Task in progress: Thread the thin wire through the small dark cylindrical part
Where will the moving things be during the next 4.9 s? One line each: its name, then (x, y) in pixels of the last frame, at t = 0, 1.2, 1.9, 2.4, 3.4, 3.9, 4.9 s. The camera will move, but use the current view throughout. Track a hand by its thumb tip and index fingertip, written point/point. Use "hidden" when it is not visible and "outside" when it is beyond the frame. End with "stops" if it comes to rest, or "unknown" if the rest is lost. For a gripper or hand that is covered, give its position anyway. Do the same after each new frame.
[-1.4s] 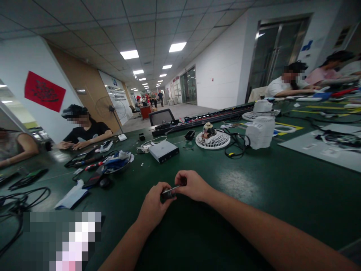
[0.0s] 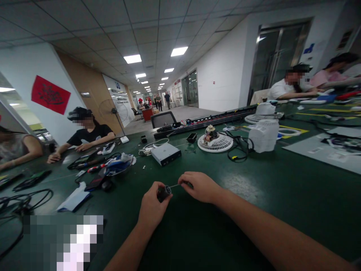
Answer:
thin metal pick tool: (179, 184) (180, 185) (182, 190) (181, 190) (185, 174) (177, 180) (180, 178)
small round gray cap: (169, 190) (171, 194) (171, 196) (170, 195) (177, 194) hidden hidden
left hand: (170, 194)/(166, 189) (169, 197)/(168, 192) (168, 198)/(169, 192) (168, 197)/(168, 192) (165, 194)/(164, 188) (165, 192)/(164, 186) (173, 200)/(177, 190)
right hand: (184, 185)/(180, 185) (186, 186)/(181, 187) (186, 190)/(181, 191) (185, 189)/(180, 191) (187, 176)/(187, 178) (175, 190)/(177, 188) (176, 195)/(179, 191)

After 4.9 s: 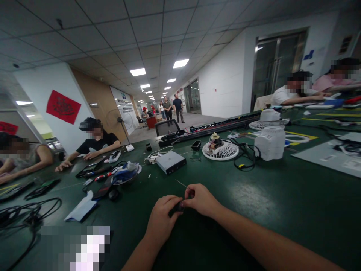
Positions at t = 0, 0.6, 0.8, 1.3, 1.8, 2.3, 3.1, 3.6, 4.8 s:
small dark cylindrical housing: (176, 208) (180, 210) (176, 205) (166, 201) (170, 205) (171, 203) (171, 206) (166, 199) (169, 204)
thin metal pick tool: (186, 187) (189, 200) (185, 199) (186, 194) (186, 196) (187, 194) (186, 198) (183, 195) (185, 198)
small round gray cap: hidden (185, 211) (180, 204) (171, 199) (175, 202) (175, 201) (176, 204) (169, 194) (173, 201)
left hand: (179, 211)/(183, 200) (184, 217)/(188, 204) (180, 210)/(184, 199) (171, 202)/(169, 197) (174, 206)/(173, 199) (175, 205)/(174, 198) (174, 207)/(175, 201) (172, 199)/(168, 192) (172, 205)/(172, 198)
right hand: (182, 205)/(185, 201) (186, 210)/(185, 204) (183, 201)/(182, 198) (190, 193)/(189, 195) (189, 196)/(187, 197) (190, 195)/(191, 196) (189, 199)/(190, 199) (186, 195)/(185, 196) (190, 197)/(185, 199)

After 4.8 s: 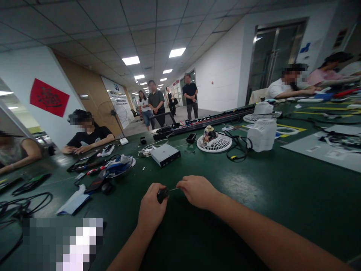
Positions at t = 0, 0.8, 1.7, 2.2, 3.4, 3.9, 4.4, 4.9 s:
small dark cylindrical housing: (162, 195) (161, 194) (166, 197) (166, 195) (167, 198) (171, 199) (171, 198) (170, 195)
thin metal pick tool: (178, 189) (187, 165) (178, 180) (179, 182) (178, 183) (179, 184) (180, 190) (181, 190)
small round gray cap: (167, 192) (178, 190) (172, 191) (172, 191) (173, 194) (175, 198) (175, 196) (174, 194)
left hand: (165, 196)/(166, 190) (164, 194)/(164, 184) (172, 198)/(171, 189) (171, 197)/(170, 190) (173, 199)/(172, 194) (173, 203)/(173, 201) (174, 203)/(171, 203) (172, 200)/(171, 201)
right hand: (183, 188)/(178, 189) (186, 178)/(188, 173) (173, 195)/(173, 190) (173, 193)/(172, 189) (175, 193)/(175, 188) (175, 200)/(176, 195) (177, 195)/(175, 193) (174, 196)/(174, 194)

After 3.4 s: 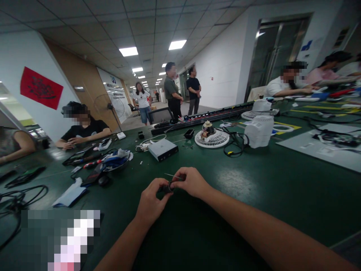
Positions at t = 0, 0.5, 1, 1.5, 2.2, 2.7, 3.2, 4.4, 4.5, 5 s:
small round gray cap: (170, 187) (172, 191) (171, 189) (170, 188) (165, 184) (166, 185) (167, 185) (167, 185) (167, 186) (181, 199)
left hand: (170, 192)/(169, 187) (170, 196)/(170, 194) (171, 195)/(168, 195) (169, 193)/(167, 194) (164, 190)/(162, 189) (164, 191)/(163, 190) stops
right hand: (172, 186)/(172, 182) (172, 193)/(173, 188) (174, 188)/(172, 186) (171, 189)/(171, 187) (180, 180)/(174, 180) stops

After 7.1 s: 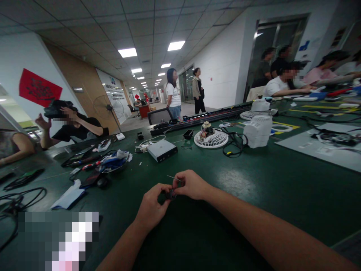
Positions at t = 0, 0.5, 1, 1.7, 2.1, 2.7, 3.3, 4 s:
small dark cylindrical housing: (166, 196) (160, 186) (160, 189) (162, 191) (162, 191) (160, 189) (159, 190) (165, 188)
thin metal pick tool: (177, 179) (176, 173) (174, 180) (176, 181) (177, 181) (179, 174) (178, 174) (176, 168)
small round gray cap: (172, 194) (165, 183) (165, 186) (167, 188) (168, 188) (181, 179) hidden hidden
left hand: (170, 197)/(170, 194) (164, 189)/(162, 183) (164, 191)/(162, 183) (166, 193)/(165, 186) (166, 193)/(164, 186) (164, 190)/(162, 183) (163, 190)/(162, 181) (170, 190)/(169, 179)
right hand: (173, 195)/(173, 189) (181, 178)/(175, 175) (179, 180)/(172, 180) (181, 181)/(175, 182) (182, 180)/(177, 182) (184, 174)/(182, 176) (178, 180)/(180, 176) (173, 174)/(173, 169)

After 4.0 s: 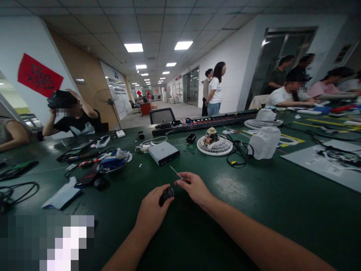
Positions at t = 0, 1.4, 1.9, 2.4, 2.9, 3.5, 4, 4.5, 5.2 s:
small dark cylindrical housing: (166, 196) (166, 202) (165, 203) (166, 203) (162, 197) stops
thin metal pick tool: (179, 175) (174, 185) (178, 193) (175, 191) (176, 183) (177, 190) (179, 190) (178, 189) (179, 193)
left hand: (171, 198)/(171, 186) (171, 205)/(173, 195) (172, 205)/(173, 196) (173, 207)/(175, 196) (168, 200)/(168, 190) (166, 200)/(166, 192) (167, 202)/(168, 192) stops
right hand: (176, 182)/(175, 176) (173, 197)/(175, 193) (171, 199)/(173, 197) (173, 203)/(175, 197) (181, 185)/(180, 185) (183, 189)/(179, 189) (183, 190)/(180, 190) (184, 189)/(180, 190) (184, 192)/(180, 194)

